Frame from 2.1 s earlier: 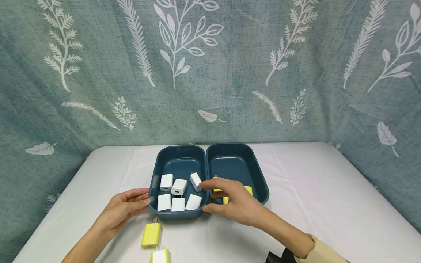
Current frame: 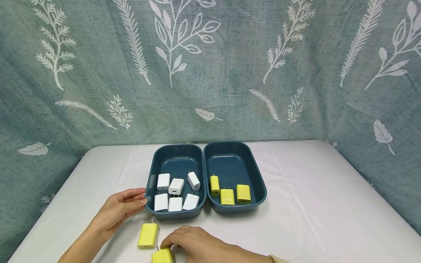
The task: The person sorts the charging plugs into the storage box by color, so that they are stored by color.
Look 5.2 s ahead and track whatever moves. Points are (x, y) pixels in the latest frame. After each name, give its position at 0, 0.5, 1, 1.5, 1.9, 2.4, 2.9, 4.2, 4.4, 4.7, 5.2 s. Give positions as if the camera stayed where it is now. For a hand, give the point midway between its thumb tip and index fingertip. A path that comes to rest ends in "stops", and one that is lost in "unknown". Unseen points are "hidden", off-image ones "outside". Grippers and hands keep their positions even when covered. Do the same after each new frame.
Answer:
yellow charging plug: (162, 256) (176, 253) (195, 229) (215, 197) (226, 180) (228, 171) (227, 174) (231, 180) stops
right hand: (172, 255) (184, 248) (202, 225) (224, 195) (233, 179) (234, 170) (233, 171) (224, 179) (220, 181) (211, 191) (193, 208)

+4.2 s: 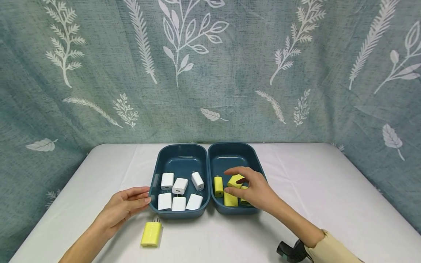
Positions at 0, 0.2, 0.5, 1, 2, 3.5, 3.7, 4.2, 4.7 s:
yellow charging plug: (151, 234) (151, 234) (151, 234) (151, 234) (151, 234) (154, 241) (155, 245) (166, 240) (183, 222)
right hand: (229, 180) (225, 182) (216, 192) (197, 208) (169, 237) (166, 235) (165, 239) (176, 234) (194, 219)

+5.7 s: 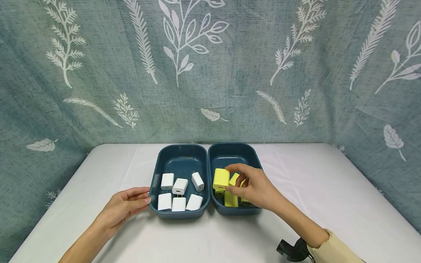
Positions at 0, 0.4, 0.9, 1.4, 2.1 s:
yellow charging plug: (221, 179) (226, 168) (225, 169) (225, 174) (225, 174)
right hand: (230, 178) (235, 167) (234, 167) (230, 168) (237, 166)

